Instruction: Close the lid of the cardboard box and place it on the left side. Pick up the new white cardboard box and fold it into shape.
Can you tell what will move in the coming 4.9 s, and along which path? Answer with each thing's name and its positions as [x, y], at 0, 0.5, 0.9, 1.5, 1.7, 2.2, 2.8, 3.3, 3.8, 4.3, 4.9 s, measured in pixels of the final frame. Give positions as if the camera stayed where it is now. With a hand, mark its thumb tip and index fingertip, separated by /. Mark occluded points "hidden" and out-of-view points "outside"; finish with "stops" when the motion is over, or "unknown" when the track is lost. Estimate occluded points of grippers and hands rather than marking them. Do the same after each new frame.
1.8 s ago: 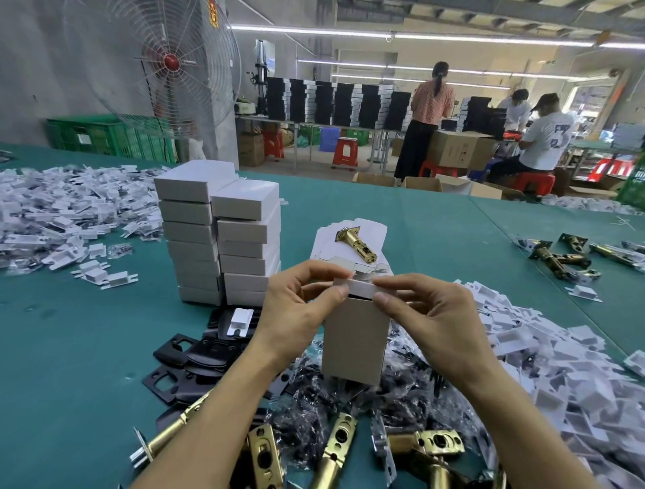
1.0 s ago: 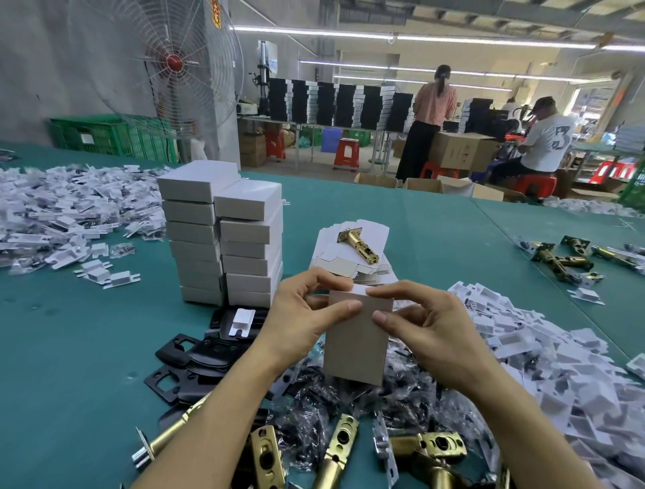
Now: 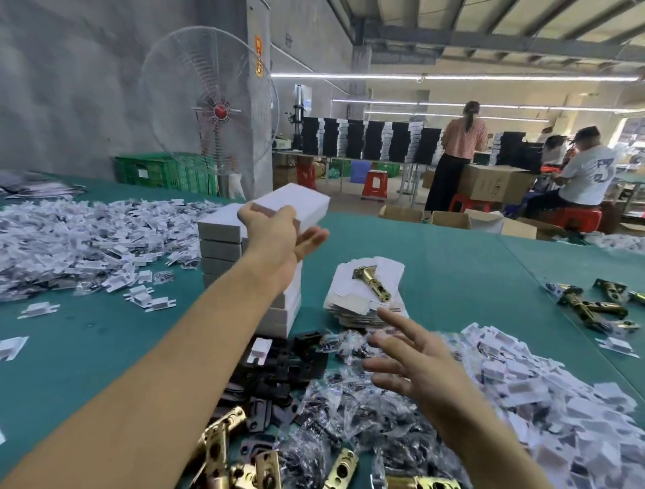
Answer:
white cardboard box: [289, 209] [282, 227] [271, 224] stops
white cardboard box: [365, 285] [365, 285] [365, 285] [365, 285] [365, 285] [361, 282] [349, 260] [351, 259] [365, 261] [388, 316] [373, 326]
golden lock latch: [372, 282] [372, 282] [372, 282] [367, 276] [366, 277] [401, 276] [379, 272] [357, 275] [354, 277] [346, 282] [346, 282]
left hand: [289, 212]/[269, 203] [276, 226]/[249, 224] [270, 216]/[246, 227] [342, 286]/[347, 285] [364, 301]/[360, 289] [368, 309]/[358, 291] [322, 279]/[333, 280] [333, 266]/[333, 277] [384, 304]/[364, 271] [404, 359]/[409, 296] [411, 390]/[372, 273]
right hand: [374, 336]/[375, 305] [372, 341]/[366, 325] [375, 343]/[367, 333] [373, 290]/[363, 278] [380, 290]/[365, 287] [401, 280]/[398, 267] [387, 279]/[383, 266] [370, 276]/[365, 273] [397, 277]/[390, 269] [395, 331]/[388, 316] [406, 322]/[390, 330]

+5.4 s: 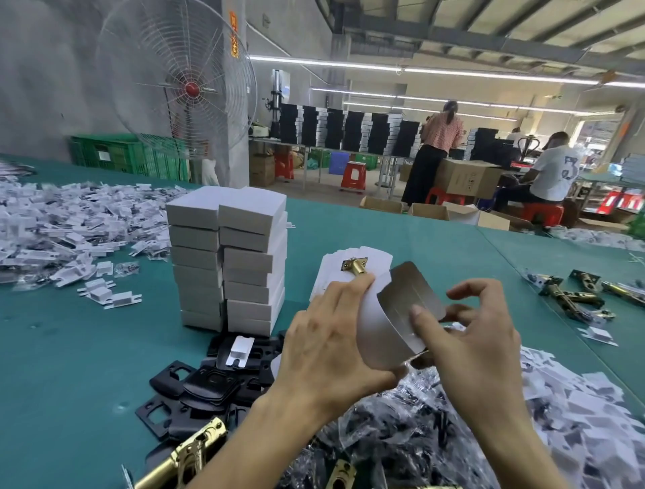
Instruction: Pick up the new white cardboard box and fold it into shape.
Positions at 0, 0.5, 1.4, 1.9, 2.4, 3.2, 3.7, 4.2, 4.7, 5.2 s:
white cardboard box: [385, 323] [369, 311] [364, 323] [363, 323] [365, 338] [351, 377] [351, 382] [357, 310] [318, 287] [315, 282]
left hand: [408, 372]/[381, 274] [382, 337]/[360, 301] [389, 361]/[366, 269] [386, 355]/[369, 258] [403, 352]/[374, 298] [398, 350]/[378, 293] [367, 315]/[364, 309] [338, 254]/[391, 291] [350, 297]/[329, 279] [336, 293]/[319, 277]
right hand: [412, 304]/[446, 297] [358, 337]/[349, 332] [387, 314]/[383, 301] [393, 331]/[375, 300] [392, 345]/[380, 315] [386, 328]/[384, 318] [378, 334]/[371, 319] [368, 344]/[366, 302] [349, 393]/[349, 371] outside/[343, 441]

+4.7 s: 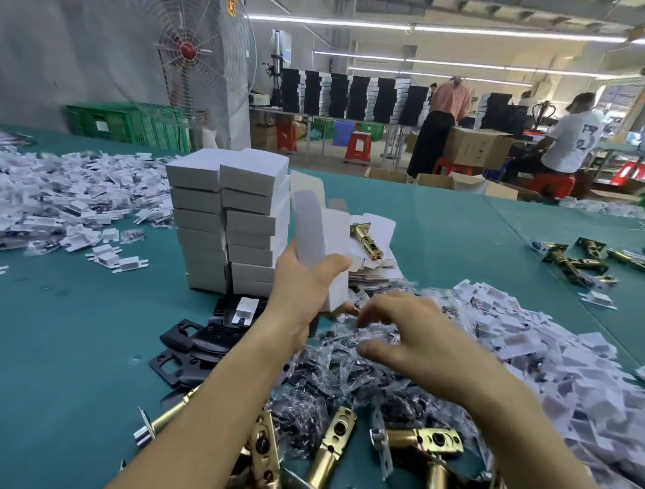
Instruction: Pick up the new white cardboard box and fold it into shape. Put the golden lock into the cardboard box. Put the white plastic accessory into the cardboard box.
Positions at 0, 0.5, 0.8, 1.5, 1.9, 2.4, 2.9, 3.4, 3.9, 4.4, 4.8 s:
white cardboard box: [321, 247] [317, 242] [319, 246] [337, 241] [372, 275] [374, 281] [380, 274] [367, 273] [369, 291] [350, 265] [322, 241]
golden lock latch: [331, 448] [331, 448] [326, 457] [395, 298] [448, 244] [437, 250] hidden hidden hidden hidden hidden
white plastic accessory: hidden hidden hidden hidden hidden hidden hidden hidden hidden [523, 330] [509, 301]
left hand: [352, 255]/[331, 238] [338, 253]/[321, 237] [342, 255]/[331, 243] [354, 268]/[345, 249] [375, 308]/[388, 276] [381, 316]/[390, 279] [391, 309]/[401, 274] [380, 285]/[384, 270] [387, 296]/[389, 285] [376, 285]/[368, 262] [367, 272]/[351, 243]
right hand: [350, 345]/[350, 326] [356, 441]/[344, 389] [341, 429]/[318, 404] [427, 288]/[417, 266] [479, 215]/[498, 203] [449, 227]/[471, 209] [395, 256]/[397, 266] [400, 262]/[413, 214] [394, 281]/[395, 245] [523, 344]/[521, 328] [512, 301]/[502, 282]

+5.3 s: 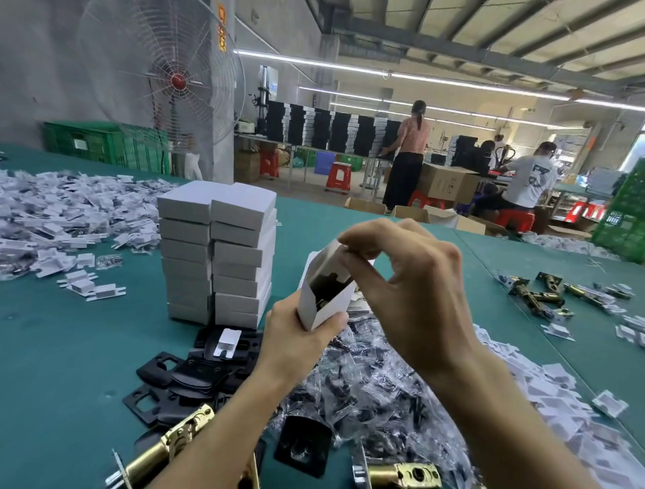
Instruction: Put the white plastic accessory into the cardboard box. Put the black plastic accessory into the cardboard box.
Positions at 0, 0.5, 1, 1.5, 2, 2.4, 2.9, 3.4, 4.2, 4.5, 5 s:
white cardboard box: [328, 287] [327, 302] [284, 233] [282, 241] [317, 265] [329, 287] [328, 285] [314, 275] [340, 323] [338, 327] [347, 330]
black strike plate: hidden hidden [280, 355] [272, 358] [377, 247] [339, 262] [331, 269] hidden hidden hidden hidden
small clear bag of screws: hidden hidden hidden hidden hidden hidden hidden hidden [346, 281] [341, 290] [358, 303]
left hand: [346, 314]/[341, 313] [329, 320]/[337, 302] [302, 268]/[294, 256] [301, 273]/[290, 258] [321, 294]/[316, 271] [340, 313]/[337, 286] [348, 321]/[342, 289] [332, 301]/[320, 280] [361, 351]/[352, 329] [357, 347]/[349, 329] [361, 353]/[360, 331]
right hand: [346, 253]/[345, 242] [350, 282]/[348, 292] [304, 338]/[295, 337] [274, 367]/[267, 356] [389, 248]/[380, 229] [346, 256]/[327, 251] [333, 263]/[319, 265] [375, 283]/[366, 279] [347, 276]/[349, 268] [347, 292]/[333, 281] [373, 300]/[355, 300]

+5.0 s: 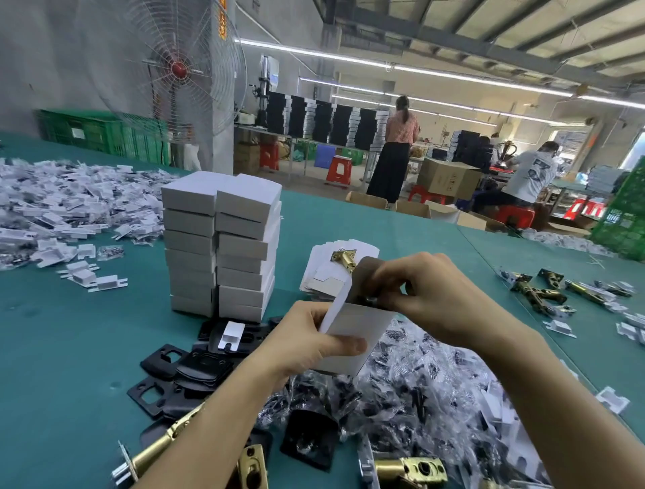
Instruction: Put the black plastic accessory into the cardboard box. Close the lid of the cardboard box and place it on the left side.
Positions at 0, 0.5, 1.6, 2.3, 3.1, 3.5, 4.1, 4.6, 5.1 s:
white cardboard box: [354, 325] [355, 322] [359, 350] [359, 353] [363, 356] [358, 353] [353, 357] [363, 326] [370, 290]
left hand: [369, 348]/[367, 325] [370, 346]/[370, 326] [372, 333]/[359, 316] [374, 328]/[358, 306] [360, 312]/[358, 302] [351, 302]/[354, 297] [366, 334]/[358, 315] [366, 307]/[349, 275] [347, 281]/[340, 273]
right hand: [381, 295]/[363, 294] [367, 313]/[342, 316] [376, 332]/[366, 328] [392, 312]/[376, 306] [388, 324]/[385, 312] [383, 321]/[383, 312] [373, 330]/[369, 319] [394, 311]/[394, 289] [403, 296]/[402, 274]

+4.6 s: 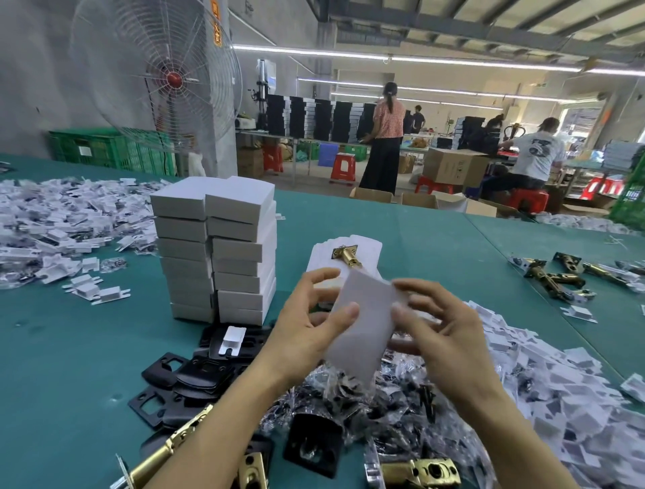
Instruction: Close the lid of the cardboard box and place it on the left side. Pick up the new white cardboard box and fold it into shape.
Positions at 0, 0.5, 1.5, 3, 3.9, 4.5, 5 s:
white cardboard box: [361, 325] [366, 286] [234, 168] [254, 180] [255, 169] [214, 146] [180, 162]
left hand: [362, 304]/[345, 271] [340, 278]/[333, 271] [247, 162]/[206, 165] [278, 196]/[222, 161] [271, 187]/[221, 154] [233, 155]/[174, 141] [201, 162]/[166, 154]
right hand: [394, 306]/[391, 284] [402, 290]/[400, 267] [368, 318]/[359, 302] [368, 319]/[359, 309] [360, 327]/[349, 320] [359, 328]/[349, 320] [359, 334]/[347, 328]

